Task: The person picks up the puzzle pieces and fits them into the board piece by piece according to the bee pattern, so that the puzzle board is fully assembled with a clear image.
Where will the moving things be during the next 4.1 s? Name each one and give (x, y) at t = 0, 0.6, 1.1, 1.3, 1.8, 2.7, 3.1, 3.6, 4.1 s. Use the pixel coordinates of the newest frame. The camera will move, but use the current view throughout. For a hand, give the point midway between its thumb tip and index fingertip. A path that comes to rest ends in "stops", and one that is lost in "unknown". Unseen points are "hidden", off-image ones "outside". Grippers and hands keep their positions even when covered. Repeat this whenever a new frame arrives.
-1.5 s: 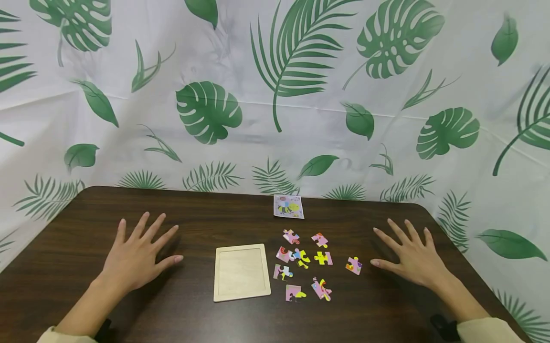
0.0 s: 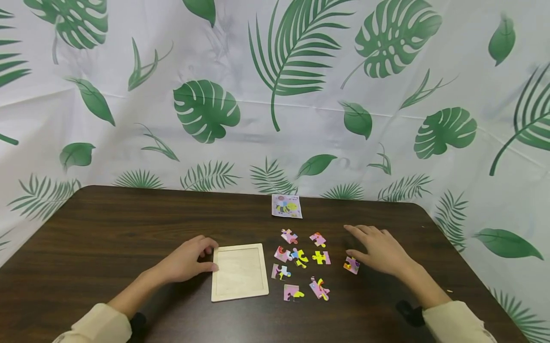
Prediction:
pink corner puzzle piece with red flower part: (283, 254) (283, 254) (283, 254) (283, 254) (280, 253) (279, 252) (279, 250) (272, 246) (251, 256)
right hand: (349, 239) (324, 240) (295, 248) (288, 251) (282, 254) (286, 252) (285, 251) (278, 247) (258, 256)

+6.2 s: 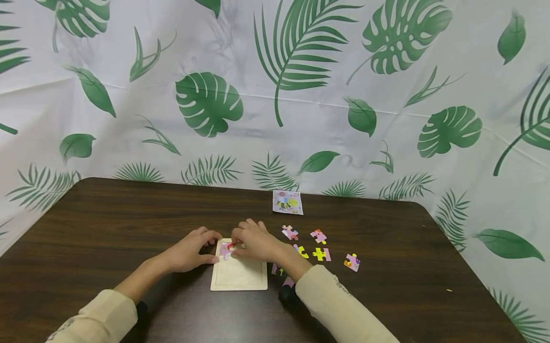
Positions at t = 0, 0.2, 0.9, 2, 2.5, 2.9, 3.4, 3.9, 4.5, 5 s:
right hand: (236, 251) (236, 251) (235, 250) (272, 229) (293, 225) (295, 229) (291, 232) (292, 233) (297, 231) (297, 234)

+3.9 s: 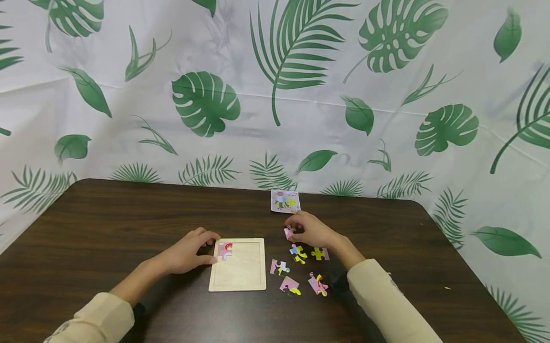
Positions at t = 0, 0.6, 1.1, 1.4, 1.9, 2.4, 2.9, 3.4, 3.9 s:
right hand: (290, 232) (295, 231) (295, 233) (296, 232) (297, 235) (294, 234) (297, 238) stops

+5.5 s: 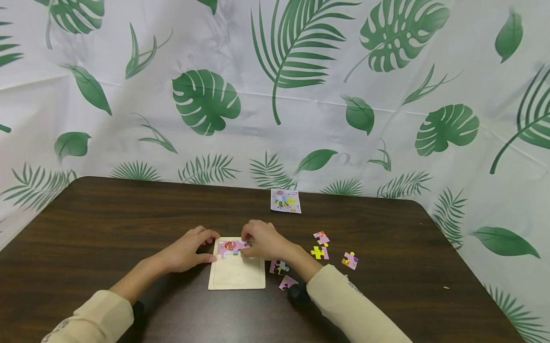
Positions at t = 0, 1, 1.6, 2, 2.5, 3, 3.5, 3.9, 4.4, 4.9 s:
right hand: (245, 248) (244, 249) (244, 249) (245, 250) (244, 248) (255, 244) (280, 235) (308, 230) (326, 234) (327, 237)

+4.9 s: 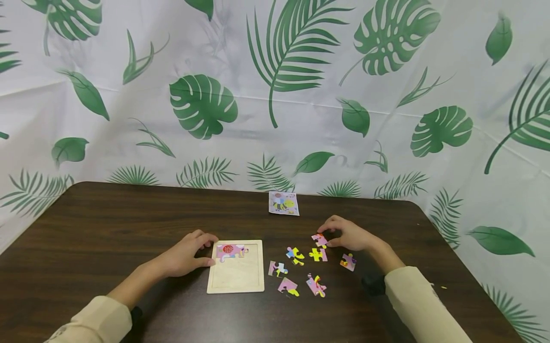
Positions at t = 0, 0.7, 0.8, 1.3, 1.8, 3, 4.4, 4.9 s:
pink corner puzzle piece with yellow tab: (320, 240) (319, 240) (319, 240) (321, 238) (321, 239) (283, 237) (252, 251) (251, 251)
right hand: (325, 239) (325, 239) (325, 239) (326, 239) (327, 239) (289, 238) (257, 251) (257, 252)

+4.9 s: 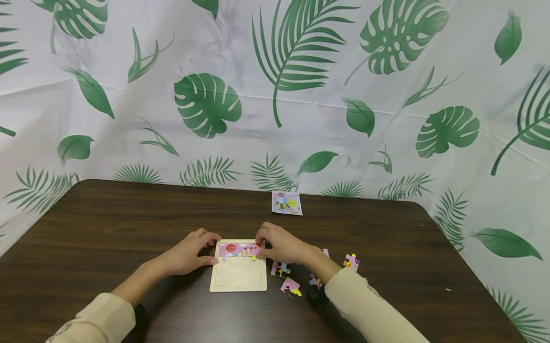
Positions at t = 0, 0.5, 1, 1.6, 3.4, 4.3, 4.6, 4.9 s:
right hand: (260, 251) (259, 250) (257, 251) (257, 251) (257, 249) (277, 256) (282, 265) (284, 271)

